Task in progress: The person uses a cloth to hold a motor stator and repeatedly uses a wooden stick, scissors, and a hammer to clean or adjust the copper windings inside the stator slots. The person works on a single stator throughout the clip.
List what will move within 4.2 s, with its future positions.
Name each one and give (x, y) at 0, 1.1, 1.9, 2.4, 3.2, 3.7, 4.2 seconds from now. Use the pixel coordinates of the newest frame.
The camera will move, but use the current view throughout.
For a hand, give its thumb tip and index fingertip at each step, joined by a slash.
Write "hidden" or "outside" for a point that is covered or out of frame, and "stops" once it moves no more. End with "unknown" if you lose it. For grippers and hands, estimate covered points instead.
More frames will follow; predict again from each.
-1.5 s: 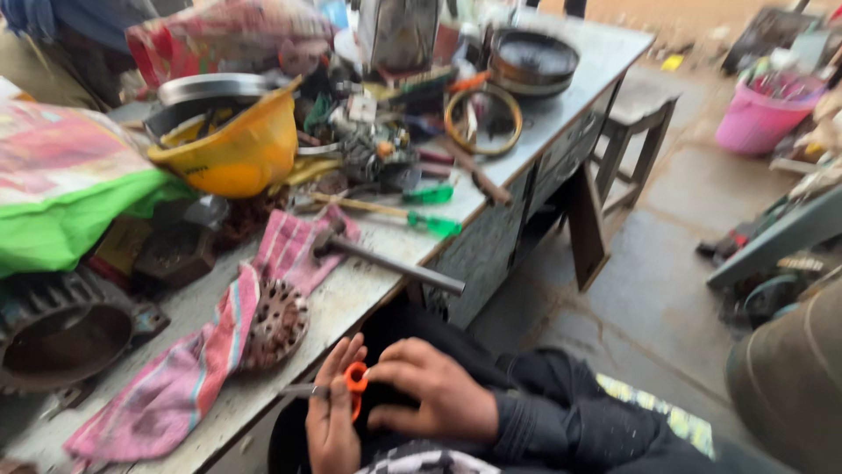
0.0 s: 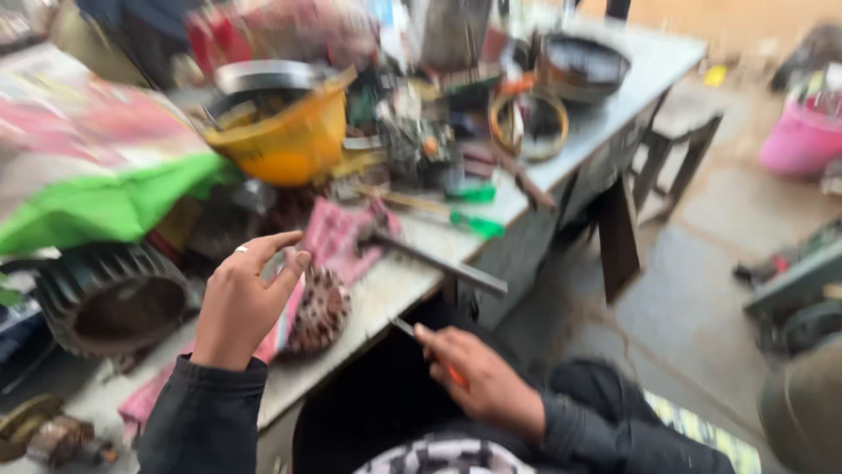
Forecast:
orange-handled scissors: (437, 358) (409, 367) (408, 357) (404, 354) (404, 342) (404, 342) (389, 357)
pink striped cloth: (283, 316) (304, 298) stops
round motor stator with copper windings: (316, 311) (331, 312) (341, 308) stops
left hand: (305, 263)/(294, 242) (324, 259)/(286, 271) (330, 261)/(299, 262) (331, 260)/(301, 264) (331, 258)/(311, 264) (325, 259)/(304, 264) (326, 261)/(304, 266)
right hand: (433, 374)/(415, 327) (398, 383)/(379, 339) (403, 362)/(377, 334) (408, 357)/(375, 333) (393, 344)/(375, 322) (400, 351)/(384, 326) (382, 363)/(356, 329)

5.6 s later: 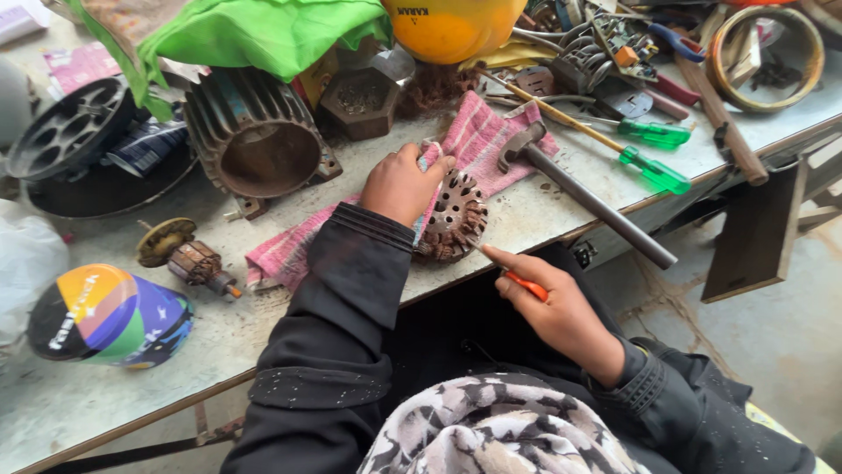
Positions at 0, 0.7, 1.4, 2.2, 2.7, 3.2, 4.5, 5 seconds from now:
orange-handled scissors: (514, 276) (533, 304) (505, 296) (537, 289) (515, 283) (512, 282) (527, 268) (501, 280)
pink striped cloth: (429, 198) (425, 202) (424, 209) (422, 206) (419, 206) (421, 200) (438, 197) (415, 186)
round motor stator with copper windings: (451, 216) (451, 218) (452, 218) (446, 221) (442, 220) (444, 217) (459, 211) (425, 221)
left hand: (452, 161)/(418, 162) (452, 162)/(416, 165) (452, 163)/(418, 165) (446, 164)/(415, 168) (444, 163)/(412, 170) (444, 163)/(413, 167) (455, 159)/(427, 151) (426, 171)/(420, 162)
right hand: (499, 288)/(485, 248) (517, 306)/(503, 263) (504, 306)/(487, 269) (517, 288)/(506, 242) (507, 280)/(488, 239) (500, 286)/(488, 239) (515, 275)/(499, 229) (504, 281)/(486, 249)

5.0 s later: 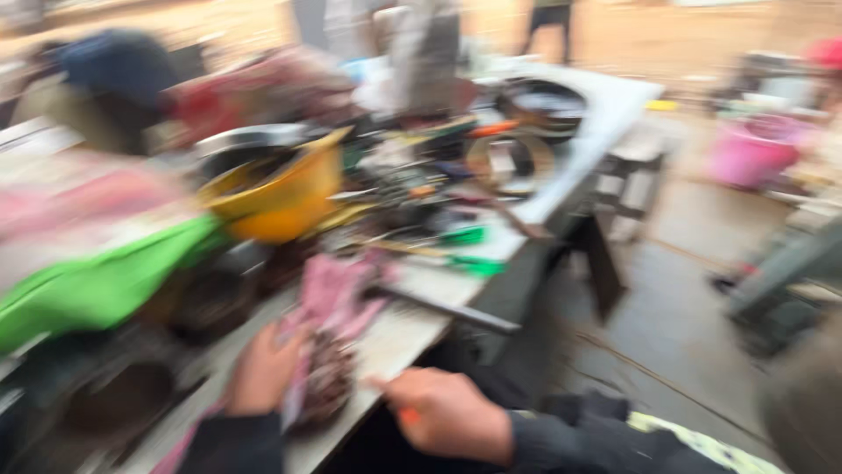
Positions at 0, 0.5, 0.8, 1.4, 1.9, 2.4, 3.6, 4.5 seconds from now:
orange-handled scissors: (400, 407) (393, 408) (396, 409) (413, 397) (413, 393) (545, 282) (480, 357) (430, 410)
round motor stator with copper windings: (324, 378) (318, 376) (320, 375) (343, 362) stops
left hand: (307, 331)/(301, 324) (303, 326)/(279, 336) (299, 325)/(274, 336) (321, 316)/(299, 322) (320, 314)/(299, 321) (317, 316)/(297, 324) (316, 313)/(298, 320) (308, 310)/(299, 336)
right hand: (405, 406)/(375, 385) (401, 412)/(364, 379) (394, 411)/(361, 379) (407, 403)/(376, 371) (405, 407)/(377, 367) (560, 262)/(529, 268) (470, 386)/(463, 285) (421, 413)/(389, 386)

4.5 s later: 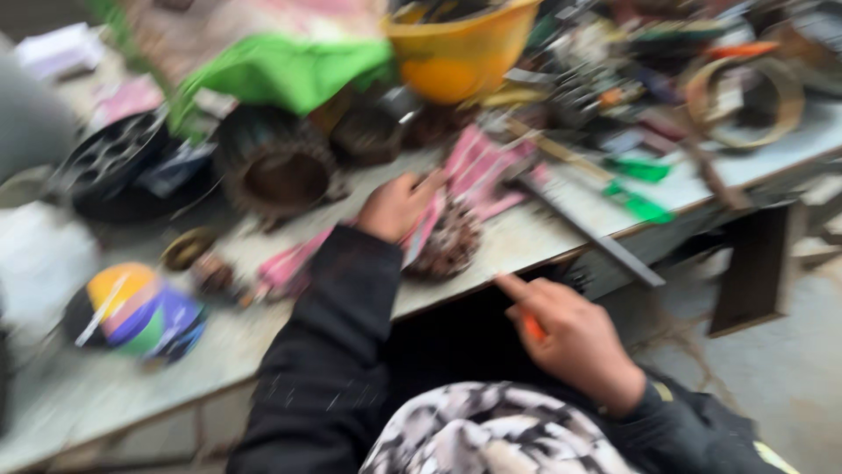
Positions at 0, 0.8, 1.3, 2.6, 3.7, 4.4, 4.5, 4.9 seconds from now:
orange-handled scissors: (526, 316) (511, 306) (504, 315) (504, 312) (507, 321) (496, 319) (496, 319) (525, 290)
left hand: (440, 178)/(419, 199) (452, 186)/(425, 195) (449, 185)/(425, 188) (444, 185)/(418, 194) (435, 184)/(414, 191) (411, 173)/(393, 176) (411, 176)/(396, 174) (433, 256)/(433, 205)
right hand: (514, 314)/(498, 277) (497, 312)/(482, 271) (509, 319)/(480, 279) (509, 319)/(479, 275) (498, 330)/(484, 289) (489, 325)/(475, 281) (489, 323)/(475, 280) (511, 297)/(496, 265)

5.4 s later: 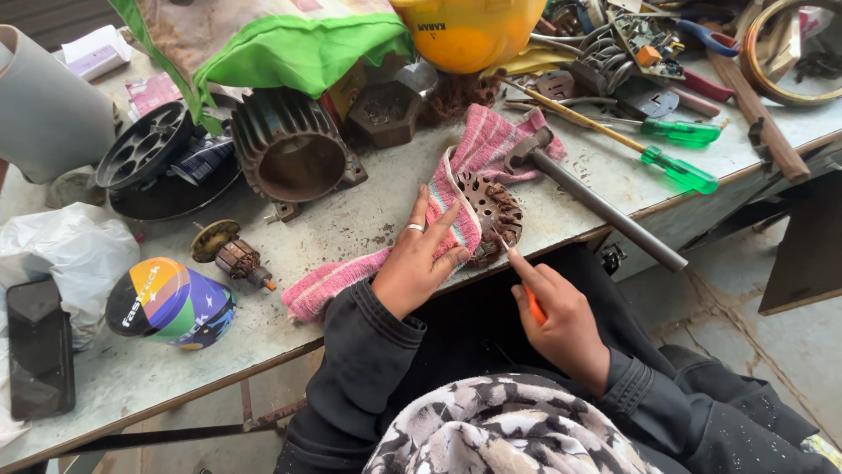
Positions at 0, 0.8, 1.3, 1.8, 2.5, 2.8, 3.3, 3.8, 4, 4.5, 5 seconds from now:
orange-handled scissors: (528, 290) (551, 302) (551, 300) (546, 285) (550, 290) (550, 287) (551, 283) (549, 276) (550, 280) (541, 280) (523, 298)
pink striped cloth: (450, 213) (449, 216) (450, 216) (451, 213) (447, 216) (459, 215) (462, 229) (460, 227) (462, 226) (461, 226) (467, 234)
left hand: (468, 254)/(458, 200) (463, 253)/(452, 199) (475, 265)/(457, 206) (445, 237)/(457, 209) (433, 191)/(428, 195) (458, 156)/(441, 168) (467, 153)/(445, 177) (471, 151)/(450, 175) (472, 151)/(453, 175) (473, 153)/(452, 174) (472, 162)/(452, 178)
right hand: (516, 292)/(511, 252) (551, 306)/(532, 263) (558, 303)/(526, 257) (532, 284)/(525, 248) (547, 293)/(530, 255) (554, 293)/(527, 251) (538, 281)/(527, 248) (547, 279)/(531, 253) (541, 289)/(529, 255) (534, 288)/(521, 256) (517, 302)/(504, 261)

